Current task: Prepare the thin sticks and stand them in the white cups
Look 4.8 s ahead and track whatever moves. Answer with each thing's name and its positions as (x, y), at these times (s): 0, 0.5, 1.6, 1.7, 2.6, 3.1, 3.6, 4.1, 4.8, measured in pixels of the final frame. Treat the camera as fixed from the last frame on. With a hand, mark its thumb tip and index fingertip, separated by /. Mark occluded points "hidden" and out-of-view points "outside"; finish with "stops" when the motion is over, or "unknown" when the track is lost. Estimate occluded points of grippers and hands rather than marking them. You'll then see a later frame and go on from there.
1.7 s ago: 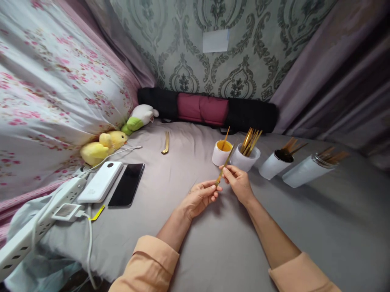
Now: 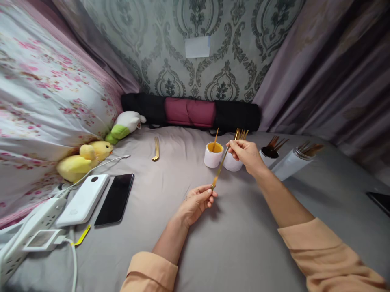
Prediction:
thin gold fork: (220, 168) (219, 167) (234, 135) (234, 134) (222, 140) (219, 143) (218, 143) stops
left hand: (214, 191)/(215, 187) (210, 188)/(212, 185) (204, 184)/(208, 182) (204, 183)/(208, 182) unknown
right hand: (230, 141)/(226, 146) (229, 139)/(227, 146) (255, 106)/(251, 115) (254, 106)/(250, 115) (227, 124)/(224, 128) (223, 128)/(219, 133) (222, 129)/(219, 132) (221, 130)/(217, 134) (229, 129)/(225, 131)

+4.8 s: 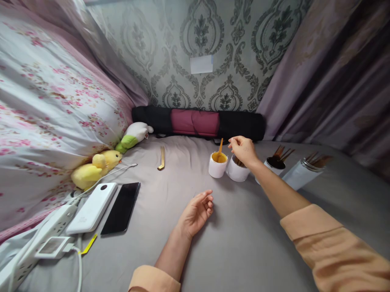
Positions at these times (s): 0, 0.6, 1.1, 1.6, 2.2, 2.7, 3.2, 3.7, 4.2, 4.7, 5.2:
left hand: (207, 194)/(211, 191) (207, 194)/(210, 192) (206, 194)/(208, 193) (206, 194)/(207, 194) (198, 184)/(198, 183) (190, 170)/(188, 171) (176, 169)/(177, 167) (163, 164)/(165, 163) stops
right hand: (232, 139)/(228, 142) (236, 147)/(231, 154) (227, 165)/(224, 174) (219, 176)/(216, 185) (218, 180)/(214, 189) stops

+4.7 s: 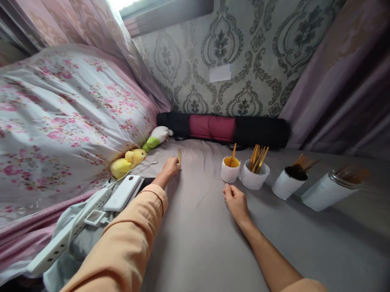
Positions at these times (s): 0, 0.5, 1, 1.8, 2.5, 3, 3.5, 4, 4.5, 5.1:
thin gold fork: hidden hidden hidden hidden (179, 157) (179, 157) (180, 157) (184, 158) (188, 161) (194, 166)
left hand: (179, 166)/(179, 164) (178, 166)/(179, 165) (178, 167)/(179, 165) (179, 166)/(179, 165) (179, 165)/(179, 165) (179, 165)/(179, 166) (181, 162)/(180, 163) (188, 162)/(189, 162) (193, 167)/(194, 164) (199, 172)/(200, 170)

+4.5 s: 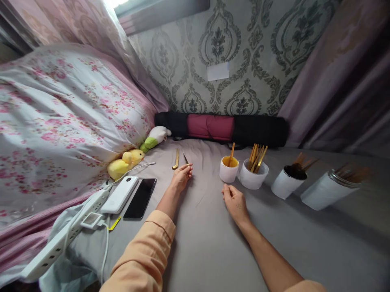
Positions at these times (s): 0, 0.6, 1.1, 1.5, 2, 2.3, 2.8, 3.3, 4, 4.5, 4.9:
thin gold fork: (186, 161) (192, 166) (197, 169) (198, 170) (201, 169) (204, 167) (212, 167) (217, 171) (224, 179) (229, 180) (230, 180)
left hand: (192, 167)/(192, 164) (198, 172)/(198, 170) (204, 179)/(206, 177) (207, 184)/(208, 181) (208, 189)/(211, 185) (209, 191)/(214, 186) (209, 193)/(214, 187) (209, 194)/(214, 188) (212, 197)/(216, 190) stops
right hand: (225, 186)/(223, 194) (225, 186)/(222, 194) (225, 186)/(221, 191) (225, 186)/(221, 188) (225, 186)/(221, 189) (225, 186)/(221, 189) (225, 186)/(221, 187) (225, 186)/(221, 186) stops

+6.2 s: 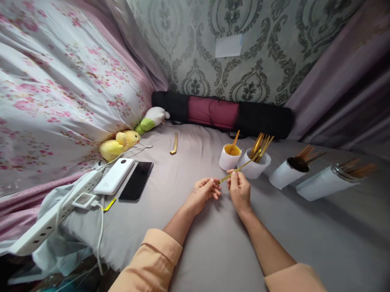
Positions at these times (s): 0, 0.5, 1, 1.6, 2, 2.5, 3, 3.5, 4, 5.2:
thin gold fork: (235, 171) (233, 171) (233, 170) (234, 171) (234, 172) (235, 171) (234, 172) (243, 164) (254, 149) (248, 141)
left hand: (216, 179)/(220, 181) (217, 182)/(222, 183) (219, 185)/(223, 184) (220, 186)/(223, 186) (220, 186)/(223, 187) (220, 187)/(223, 187) (219, 186)/(222, 186) (217, 186)/(221, 185) stops
right hand: (234, 173)/(228, 173) (232, 174)/(226, 175) (231, 175)/(225, 175) (237, 170)/(230, 170) (247, 161)/(238, 163) (253, 152)/(246, 155) (253, 150)/(247, 155) (267, 139)/(261, 145) (284, 124)/(277, 132) (265, 119)/(259, 124)

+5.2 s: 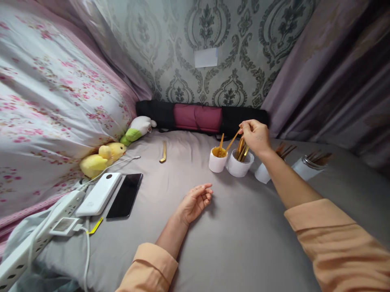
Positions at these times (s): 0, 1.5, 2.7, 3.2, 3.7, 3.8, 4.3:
thin gold fork: (231, 143) (224, 147) stops
right hand: (243, 122)/(239, 126) (228, 135)/(225, 138) (225, 139)/(222, 142) (228, 139)/(224, 141) (230, 138)/(226, 140) (231, 137)/(227, 139) (236, 136)/(232, 140)

